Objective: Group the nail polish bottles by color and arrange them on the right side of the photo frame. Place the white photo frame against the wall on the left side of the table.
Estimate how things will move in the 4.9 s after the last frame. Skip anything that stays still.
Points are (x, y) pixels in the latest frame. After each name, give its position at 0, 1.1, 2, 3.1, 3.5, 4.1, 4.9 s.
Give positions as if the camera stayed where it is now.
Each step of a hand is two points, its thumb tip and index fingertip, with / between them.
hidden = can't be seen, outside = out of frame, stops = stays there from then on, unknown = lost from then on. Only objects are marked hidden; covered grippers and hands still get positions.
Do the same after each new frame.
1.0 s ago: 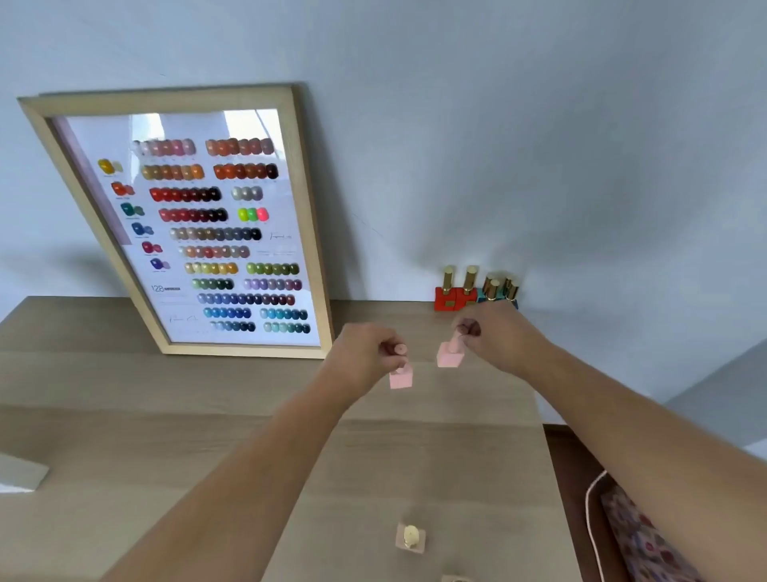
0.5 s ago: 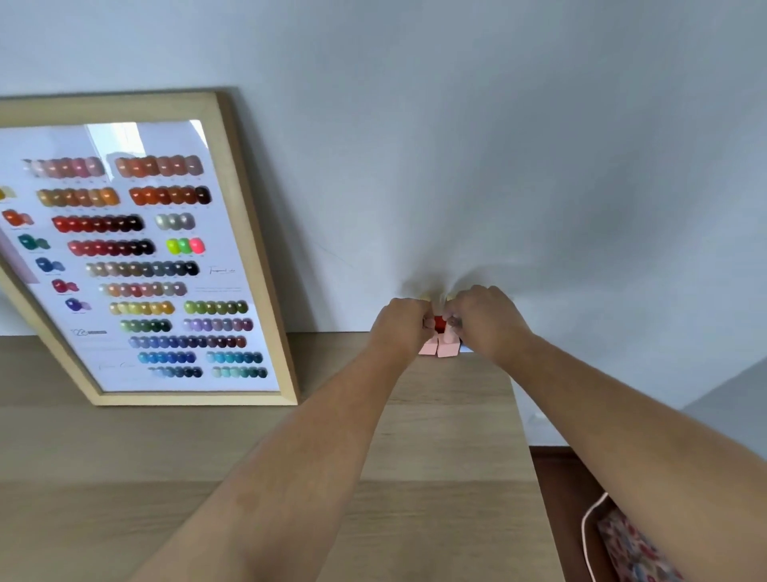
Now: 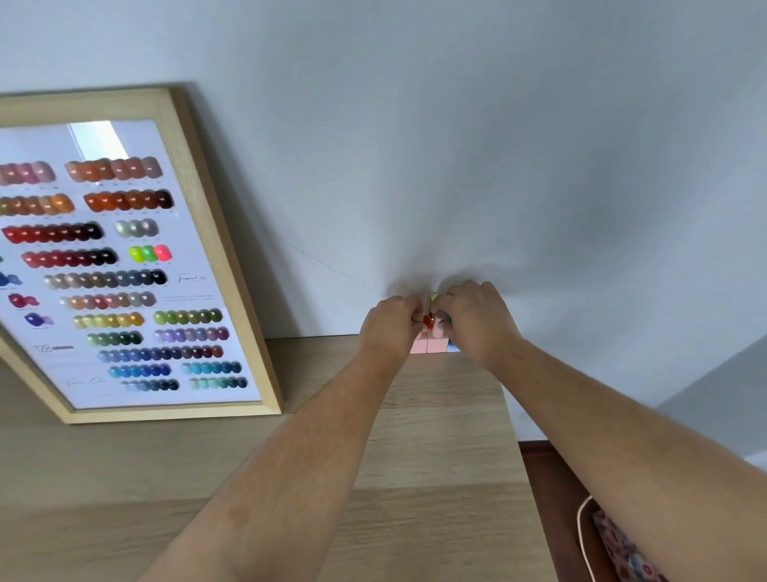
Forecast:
beige nail polish bottle with gold cap: outside outside (410, 580) (469, 349) (472, 352) (470, 357) hidden
beige nail polish bottle with gold cap: outside outside (490, 571) (488, 349) (490, 351) (500, 357) hidden
left hand: (415, 323)/(415, 319) outside (410, 561)/(413, 540) (466, 330)/(468, 320) (466, 333)/(470, 311) (389, 434)/(383, 406) outside
right hand: (445, 314)/(436, 310) outside (510, 574)/(501, 553) (492, 329)/(482, 317) (495, 333)/(487, 309) (448, 414)/(441, 397) outside

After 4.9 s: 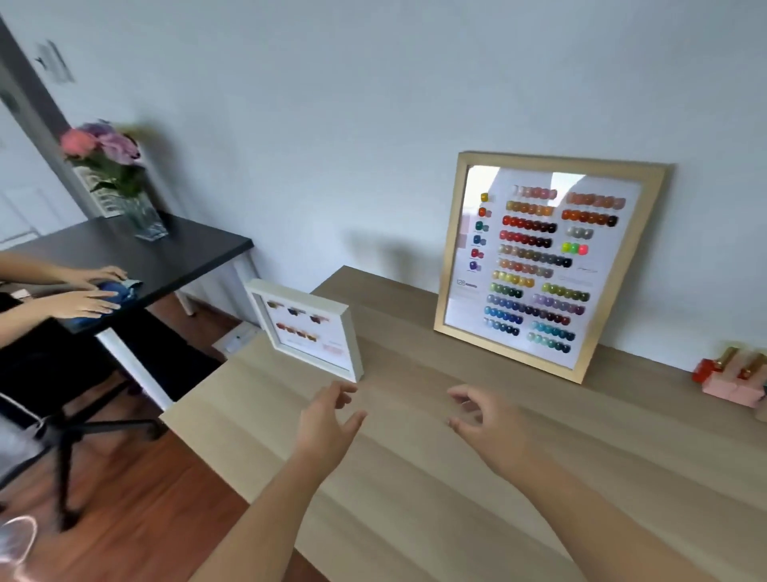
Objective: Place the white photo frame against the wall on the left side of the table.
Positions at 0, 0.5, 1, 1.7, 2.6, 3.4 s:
small white photo frame: (307, 330) (307, 330) (317, 330) (369, 261) (378, 254) (378, 251)
left hand: (362, 411)/(356, 390) (281, 354)/(263, 329) (274, 327)/(279, 322) (327, 259)/(329, 261) (339, 250)/(342, 252) (340, 239)/(343, 240)
right hand: (443, 420)/(443, 394) (344, 363)/(366, 335) (350, 354)/(352, 337) (399, 276)/(400, 267) (405, 269)/(410, 261) (404, 267)/(412, 261)

